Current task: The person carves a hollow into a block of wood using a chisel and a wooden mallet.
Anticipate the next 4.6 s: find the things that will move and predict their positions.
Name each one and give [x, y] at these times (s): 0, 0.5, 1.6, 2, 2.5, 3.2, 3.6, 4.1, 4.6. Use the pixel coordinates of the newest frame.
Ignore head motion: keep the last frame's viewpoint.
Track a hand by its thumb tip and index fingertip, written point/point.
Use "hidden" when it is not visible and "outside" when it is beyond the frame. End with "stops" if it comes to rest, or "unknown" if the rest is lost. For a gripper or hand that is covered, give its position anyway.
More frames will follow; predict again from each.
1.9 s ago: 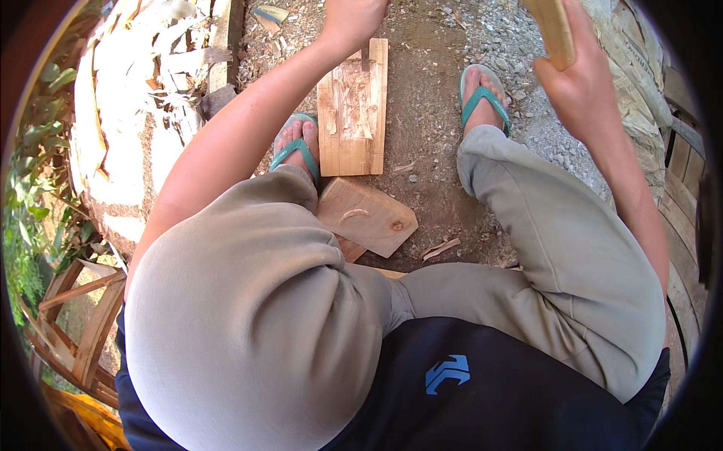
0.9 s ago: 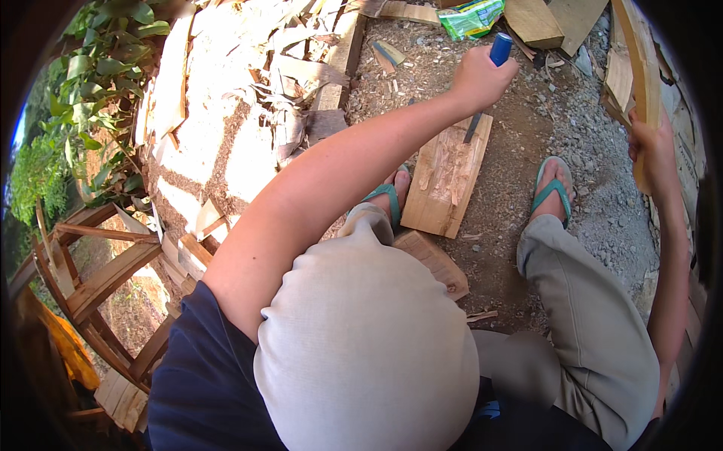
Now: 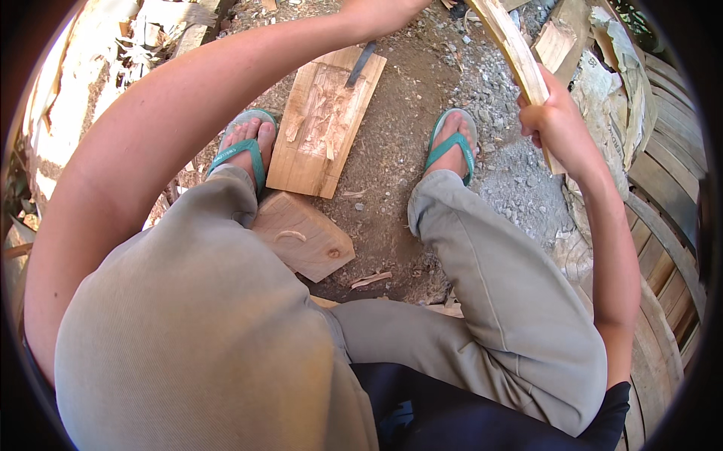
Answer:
blue-handled chisel: [365, 56] [370, 58] [362, 58] [361, 64] [384, 54] [370, 47] [367, 52] [379, 13] [399, 11]
wooden stick mallet: [515, 52] [595, 43] [507, 39] [510, 50] [580, 60] [548, 80] [540, 77] [537, 80] [558, 89]
left hand: outside/[405, 6] outside/[402, 11] [412, 5]/[389, 16] [412, 1]/[390, 10] [421, 32]/[392, 40] outside/[409, 8] [414, 33]/[390, 44] [415, 8]/[388, 24] [428, 14]/[402, 24]
right hand: [537, 109]/[531, 79] [566, 85]/[561, 59] [529, 105]/[514, 68] [524, 123]/[513, 87] [569, 111]/[562, 89] [532, 148]/[533, 108] [524, 157]/[524, 113] [522, 158]/[526, 107] [537, 172]/[551, 111]

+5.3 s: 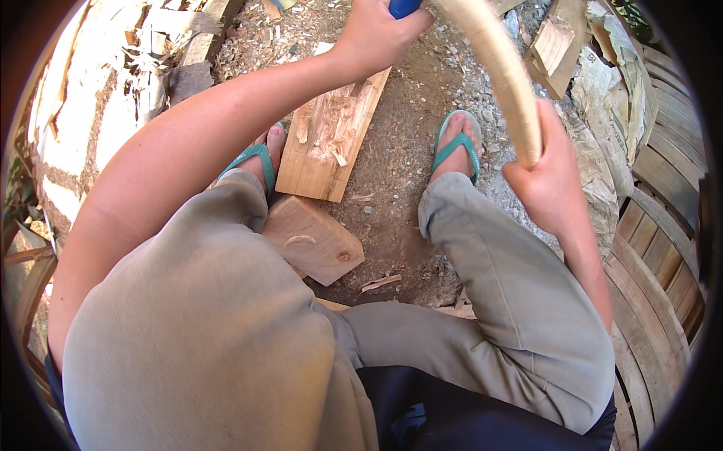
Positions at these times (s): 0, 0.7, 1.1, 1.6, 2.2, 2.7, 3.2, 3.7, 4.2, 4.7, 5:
blue-handled chisel: [401, 9] [380, 43] [371, 58] [372, 59] [375, 60] [378, 62] [383, 61] [386, 65] [392, 70] [394, 72] [396, 79]
wooden stick mallet: [508, 74] [492, 69] [497, 65] [584, 40] [552, 40] [507, 72] [573, 50] [503, 79] [567, 70] [518, 75] [517, 82]
left hand: [421, 11]/[403, 22] [429, 8]/[410, 22] [418, 9]/[397, 24] [415, 5]/[393, 19] [414, 10]/[393, 20] [416, 17]/[396, 26] [416, 17]/[394, 27] [423, 27]/[400, 32] [433, 37]/[410, 42] [431, 45]/[407, 46] [439, 53]/[413, 55]
right hand: [533, 154]/[534, 104] [528, 155]/[530, 108] [524, 135]/[515, 93] [550, 86]/[548, 60] [544, 89]/[540, 68] [533, 120]/[526, 95] [550, 102]/[545, 75] [521, 145]/[513, 120] [544, 139]/[535, 115] [542, 136]/[530, 114] [533, 155]/[525, 132]

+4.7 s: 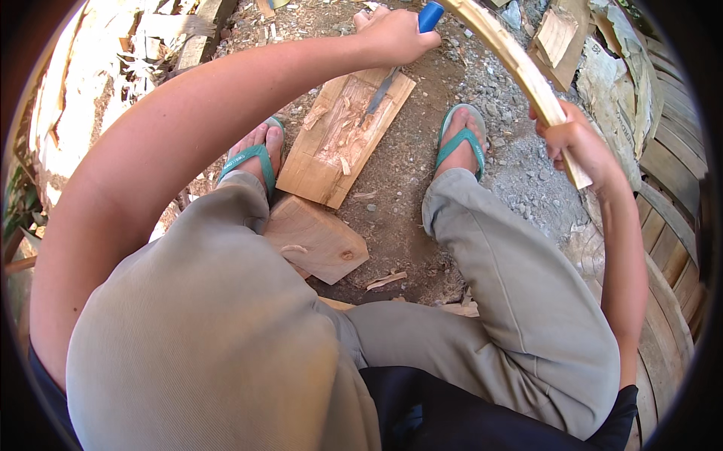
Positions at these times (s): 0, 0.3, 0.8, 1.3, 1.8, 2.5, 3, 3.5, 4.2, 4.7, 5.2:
blue-handled chisel: [396, 68] [399, 75] [402, 79] [360, 35] hidden hidden hidden hidden hidden hidden hidden
wooden stick mallet: [524, 70] [524, 78] [540, 83] [618, 109] [520, 153] [500, 173] [440, 174] [417, 253] [535, 106] outside [531, 36]
left hand: [434, 39]/[410, 41] [442, 48]/[416, 50] [434, 66]/[405, 65] [404, 6]/[389, 21] unknown
right hand: [550, 134]/[538, 111] [540, 154]/[532, 130] [541, 160]/[539, 136] [600, 131]/[596, 107] [575, 227]/[559, 190] [528, 276]/[543, 217] [469, 266]/[487, 211] [449, 303]/[464, 273] [586, 200]/[581, 133] [585, 92]/[563, 43] [582, 101]/[572, 61]

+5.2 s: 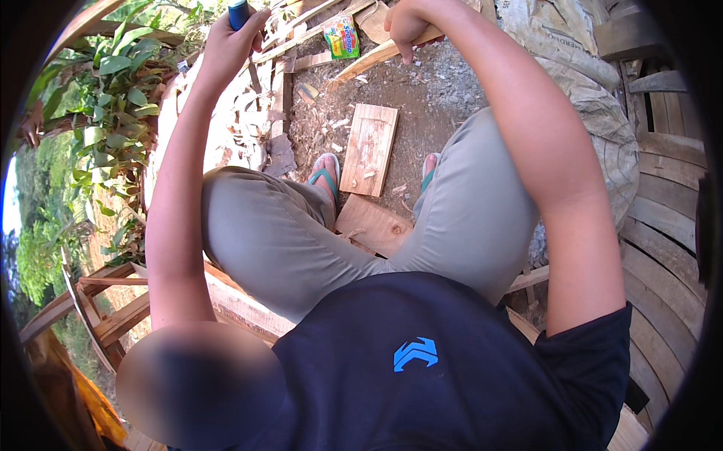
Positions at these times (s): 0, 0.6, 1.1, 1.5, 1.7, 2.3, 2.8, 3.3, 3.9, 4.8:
blue-handled chisel: [247, 47] [247, 48] [244, 54] [242, 53] [246, 48] [245, 47] [242, 48] [243, 47] [241, 46] [224, 62]
wooden stick mallet: [375, 56] [382, 47] [383, 50] [384, 52] [389, 49] [388, 52] [385, 53] [386, 53] [385, 54] [345, 94]
left hand: [267, 13]/[260, 29] [266, 5]/[263, 9] [261, 3]/[259, 4] [262, 4]/[257, 7] [265, 5]/[260, 7] [265, 6]/[260, 7] [264, 6]/[259, 8] [265, 6]/[259, 8] [270, 7]/[267, 12] [242, 12]/[239, 14]
right hand: [409, 57]/[413, 43] [413, 58]/[423, 41] [412, 59]/[427, 47] [412, 60]/[425, 46] [413, 58]/[427, 44] [414, 60]/[428, 40] [415, 60]/[427, 41] [414, 60]/[426, 41] [422, 60]/[424, 46] [371, 93]/[369, 85]

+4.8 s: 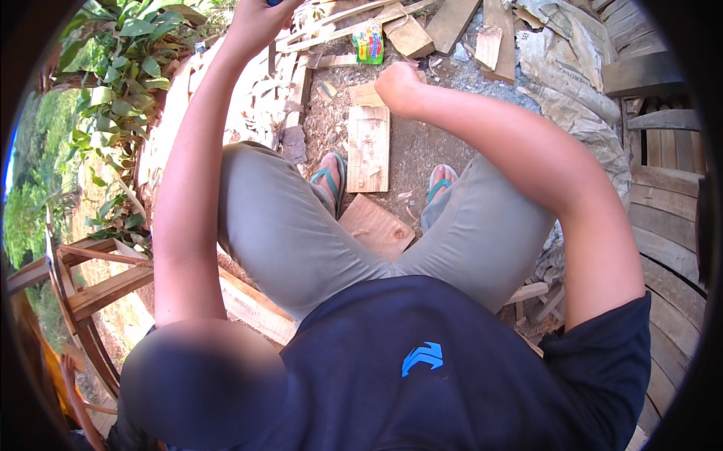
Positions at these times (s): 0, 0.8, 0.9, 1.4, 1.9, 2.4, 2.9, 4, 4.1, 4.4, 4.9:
blue-handled chisel: [272, 34] [268, 43] [269, 43] [271, 29] [238, 35] [267, 18] [350, 53] [366, 97] [366, 97] [365, 101] [359, 92]
wooden stick mallet: [371, 95] [378, 86] [379, 86] [394, 81] [409, 77] [429, 70] [440, 78] [460, 98] [459, 98] [488, 79] [474, 76]
left hand: outside outside outside outside/[290, 1] outside/[243, 0] outside [371, 35]/[362, 35] [366, 84]/[364, 82] [367, 83]/[364, 81] [363, 80]/[359, 81] [363, 72]/[354, 85]
right hand: [396, 97]/[394, 90] [405, 80]/[400, 70] [406, 82]/[399, 71] [439, 84]/[427, 70] [451, 85]/[441, 66] [481, 85]/[471, 60] [491, 82]/[476, 65] [516, 102]/[496, 84] [520, 104]/[496, 83] [532, 92]/[509, 67] [509, 94]/[487, 67]

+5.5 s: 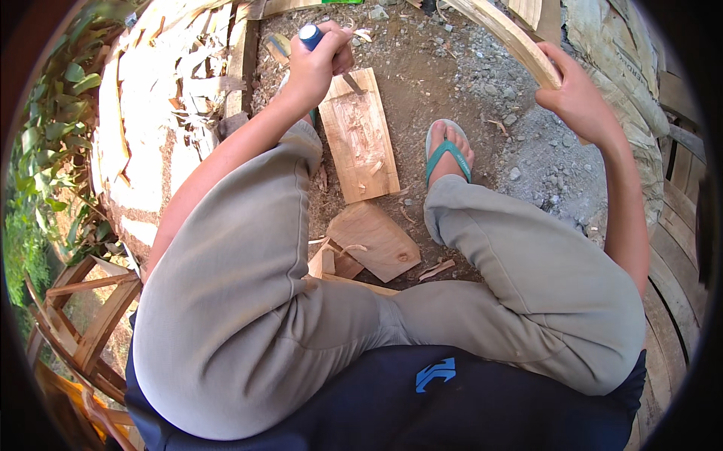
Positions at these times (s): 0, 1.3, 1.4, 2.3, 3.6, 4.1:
blue-handled chisel: [332, 61] [358, 46] [358, 46] [345, 73] [350, 57] [355, 63]
wooden stick mallet: [511, 36] outside outside [562, 20] [442, 5] outside
left hand: [347, 31]/[335, 53] [389, 13]/[376, 30] [387, 12]/[374, 30] [367, 33]/[352, 46] [374, 25]/[365, 43] [367, 13]/[364, 33]
right hand: [542, 92]/[531, 59] [535, 40]/[525, 10] [525, 51]/[512, 21] [547, 48]/[533, 24] [532, 58]/[495, 21] [537, 28]/outside

